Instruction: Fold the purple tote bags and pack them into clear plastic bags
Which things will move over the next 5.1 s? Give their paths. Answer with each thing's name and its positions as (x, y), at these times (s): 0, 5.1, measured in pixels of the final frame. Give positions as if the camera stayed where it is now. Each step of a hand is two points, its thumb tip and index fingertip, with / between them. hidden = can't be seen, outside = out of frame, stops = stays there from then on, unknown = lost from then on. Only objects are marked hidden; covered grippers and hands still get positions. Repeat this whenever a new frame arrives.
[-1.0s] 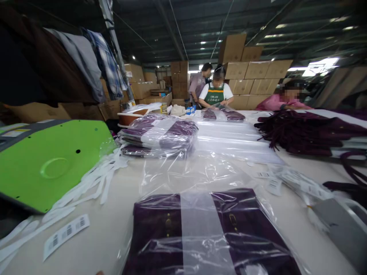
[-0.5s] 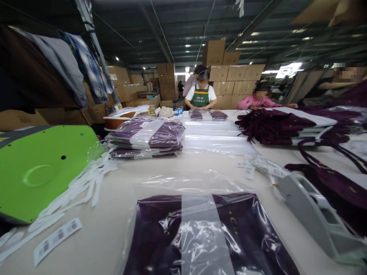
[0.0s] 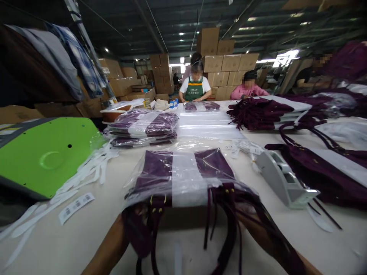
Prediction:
purple tote bag with white paper band: (185, 180) (182, 171)
clear plastic bag: (185, 170) (180, 176)
left hand: (141, 203)/(141, 198) (218, 202)/(225, 194)
right hand: (235, 201)/(231, 197) (229, 187)/(229, 179)

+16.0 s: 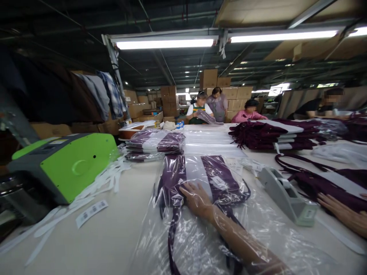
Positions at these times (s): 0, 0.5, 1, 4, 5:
purple tote bag with white paper band: (198, 182) (200, 191) (195, 193) (191, 190) (191, 190)
clear plastic bag: hidden (200, 210) (196, 200) (195, 206) (195, 206)
right hand: (187, 200)/(180, 188) (200, 219)/(197, 201) (201, 178)/(204, 170) unknown

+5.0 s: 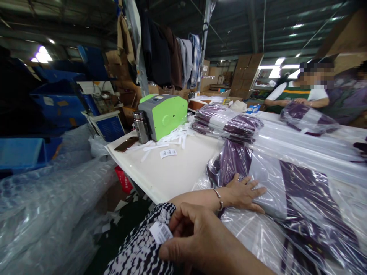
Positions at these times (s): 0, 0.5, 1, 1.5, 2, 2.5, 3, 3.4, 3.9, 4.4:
purple tote bag with white paper band: (274, 187) (274, 187) (274, 187) (274, 187) (274, 187) (274, 187) (274, 187) (274, 187) (279, 174) (271, 174)
clear plastic bag: (270, 205) (270, 205) (270, 205) (270, 205) (270, 205) (270, 205) (270, 205) (270, 205) (272, 179) (265, 178)
small white barcode sticker: (161, 233) (163, 229) (240, 177) (240, 167) (240, 161) (239, 161) (239, 159) (240, 157) (241, 154) (237, 158)
left hand: (267, 212)/(267, 189) (266, 211)/(266, 189) (265, 213)/(266, 194) (268, 220)/(268, 195) (257, 216)/(265, 196) (253, 207)/(265, 197) (261, 187)/(259, 175) (232, 173)/(228, 160) (238, 155)/(237, 148) (236, 153)/(230, 145)
right hand: (159, 261)/(170, 235) (175, 235)/(180, 232) (258, 175)/(258, 182) (265, 152)/(267, 156) (243, 157)/(245, 158) (242, 159)/(243, 160) (243, 158)/(243, 155) (230, 161)/(232, 152) (257, 154)/(263, 149) (291, 172)/(303, 171)

